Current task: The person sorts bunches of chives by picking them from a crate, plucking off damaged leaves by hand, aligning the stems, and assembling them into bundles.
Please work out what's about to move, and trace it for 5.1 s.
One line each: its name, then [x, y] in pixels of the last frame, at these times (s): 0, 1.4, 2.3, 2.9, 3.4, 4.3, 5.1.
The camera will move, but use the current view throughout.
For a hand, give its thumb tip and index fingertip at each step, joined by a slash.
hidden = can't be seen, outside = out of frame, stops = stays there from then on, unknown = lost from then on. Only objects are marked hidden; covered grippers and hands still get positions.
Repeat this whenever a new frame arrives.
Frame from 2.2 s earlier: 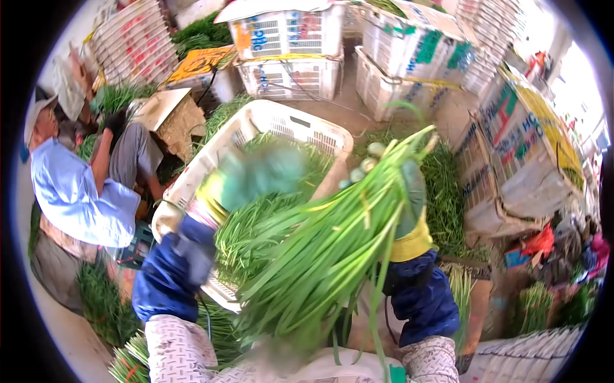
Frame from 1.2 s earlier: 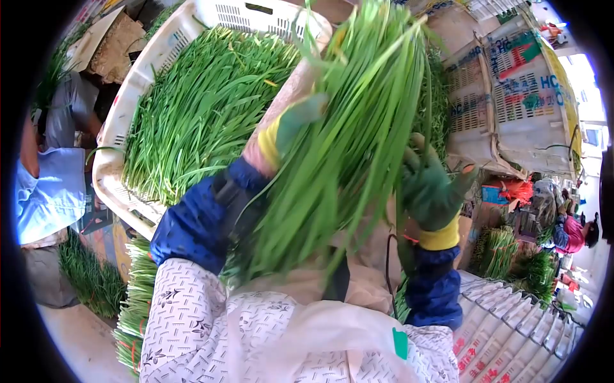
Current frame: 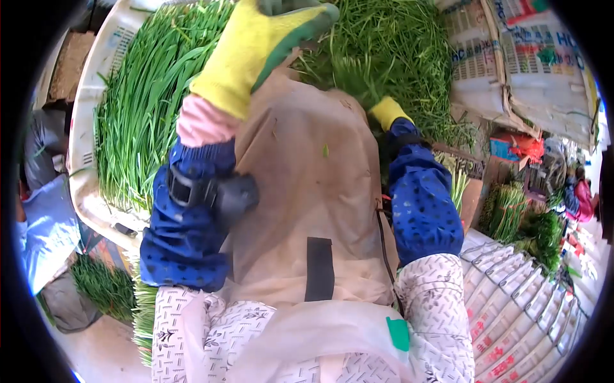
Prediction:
bunch of green chives: hidden [380, 127] [352, 175] [241, 158] [235, 162] [235, 163] [231, 151]
left hand: [335, 8]/outside [407, 100]/[412, 97] [287, 292]/[291, 272] [209, 284]/[216, 246] [217, 275]/[219, 259] [205, 266]/[206, 244] [195, 253]/[187, 230]
right hand: [374, 106]/[376, 104] [435, 241]/[438, 234] [383, 181]/[385, 152] [411, 54]/[391, 47] [339, 140]/[340, 119] [362, 112]/[346, 112] [325, 111]/[329, 95]

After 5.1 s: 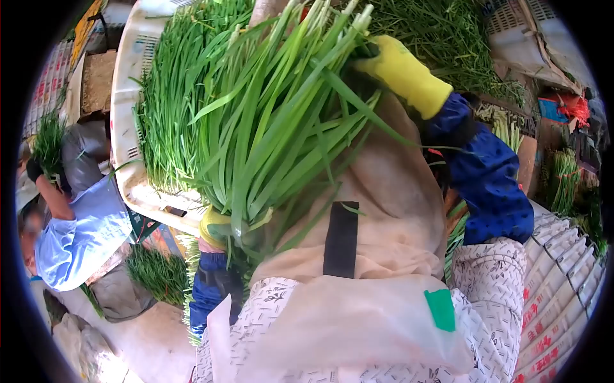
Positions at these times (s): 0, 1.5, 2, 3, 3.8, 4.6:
bunch of green chives: [273, 120] [273, 108] [269, 111] [270, 142] [284, 139] [279, 135]
left hand: [243, 223]/[234, 201] [243, 212]/[237, 197] [245, 215]/[240, 198] [263, 242]/[262, 195] [266, 241]/[272, 208] [260, 233]/[257, 198]
right hand: [355, 60]/[358, 47] [433, 31]/[415, 32] [370, 50]/[354, 45] [351, 67]/[351, 73] outside [364, 75]/[370, 47]

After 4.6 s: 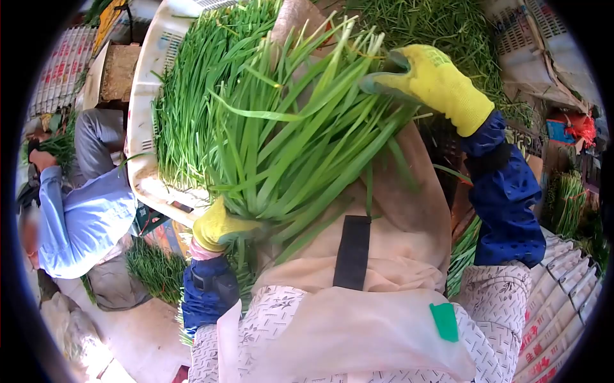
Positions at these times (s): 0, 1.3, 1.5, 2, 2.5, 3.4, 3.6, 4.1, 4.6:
bunch of green chives: [293, 139] [301, 134] [303, 133] [297, 143] [301, 142] [303, 134] [303, 129] [303, 139] [309, 141]
left hand: [265, 231]/[266, 197] [262, 239]/[270, 198] [265, 237]/[273, 198] [267, 237]/[277, 203] [254, 236]/[257, 212] [241, 216]/[235, 197] [248, 218]/[239, 196] [254, 221]/[254, 195] [252, 221]/[245, 195]
right hand: [376, 85]/[383, 60] outside [376, 6]/[373, 3] [326, 56]/[327, 27] [407, 26]/[411, 27] [407, 47]/[409, 35] [384, 45]/[374, 39] [382, 96]/[383, 58] [453, 19]/[429, 13]

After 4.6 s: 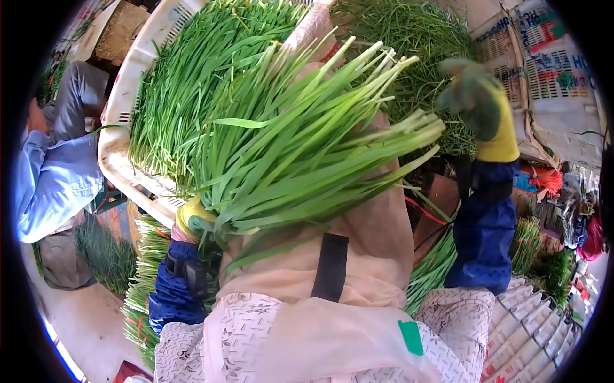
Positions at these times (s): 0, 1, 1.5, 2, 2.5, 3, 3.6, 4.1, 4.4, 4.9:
bunch of green chives: [293, 153] [295, 143] [294, 155] [301, 147] [280, 130] [312, 81] [390, 186] [350, 173] [350, 172] [357, 158]
left hand: [222, 222]/[219, 194] [223, 219]/[223, 191] [224, 229]/[227, 196] [221, 226]/[223, 193] [250, 244]/[257, 221] [347, 246]/[363, 229] [288, 233]/[327, 187] [265, 220]/[269, 184] [263, 228]/[266, 197] [261, 204]/[268, 168]
right hand: [464, 79]/[444, 68] [458, 76]/[458, 69] [425, 46]/[407, 41] [415, 123]/[405, 96] [445, 108]/[445, 104] [467, 226]/[462, 215] [510, 237]/[520, 219] [441, 129]/[437, 116] [473, 86]/[474, 86] [378, 63]/[369, 44]

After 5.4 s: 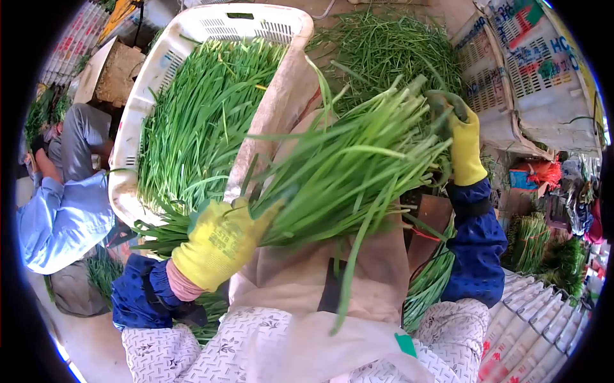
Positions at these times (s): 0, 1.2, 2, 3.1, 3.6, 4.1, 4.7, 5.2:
bunch of green chives: [336, 172] [338, 204] [325, 201] [336, 191] [326, 187] [319, 197] [313, 185] [310, 190]
left hand: [244, 233]/[270, 202] [256, 238]/[274, 201] [258, 240]/[255, 209] [261, 243]/[257, 204] [262, 242]/[259, 204] [252, 240]/[254, 202] [245, 244]/[242, 208] [251, 246]/[245, 208]
right hand: [443, 104]/[438, 94] [426, 185]/[418, 165] [404, 175]/[399, 166] [445, 198]/[413, 209] [488, 110]/[487, 87] [494, 175]/[463, 155] [405, 132]/[398, 115] [434, 85]/[432, 72]

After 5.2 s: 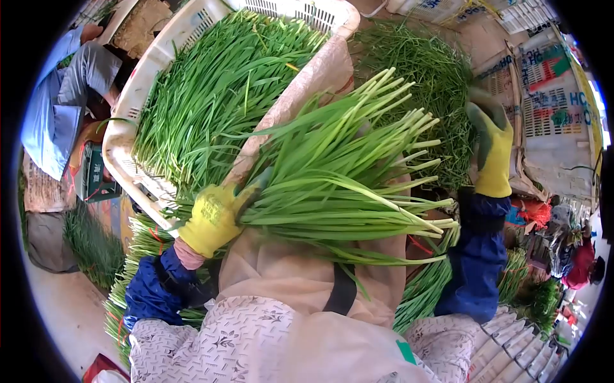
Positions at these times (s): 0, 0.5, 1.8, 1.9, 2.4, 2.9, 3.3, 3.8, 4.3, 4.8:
bunch of green chives: [331, 177] [321, 179] [331, 179] [330, 179] [333, 178] [321, 183] [314, 187] [335, 180] [324, 157] [425, 75]
left hand: [255, 225]/[259, 182] [247, 221]/[259, 179] [243, 222]/[257, 180] [236, 221]/[255, 179] [243, 223]/[259, 179] [242, 221]/[254, 182] [242, 222]/[256, 176] [237, 220]/[256, 174] [209, 165]/[240, 121] [317, 36]/[351, 11]
right hand: [473, 106]/[471, 95] [420, 126]/[415, 117] [488, 123]/[492, 123] [474, 123]/[474, 117] [484, 127]/[485, 115] [418, 145]/[412, 140] [423, 159]/[412, 150] [426, 151]/[421, 148] [500, 178]/[493, 171] [518, 229]/[505, 216]

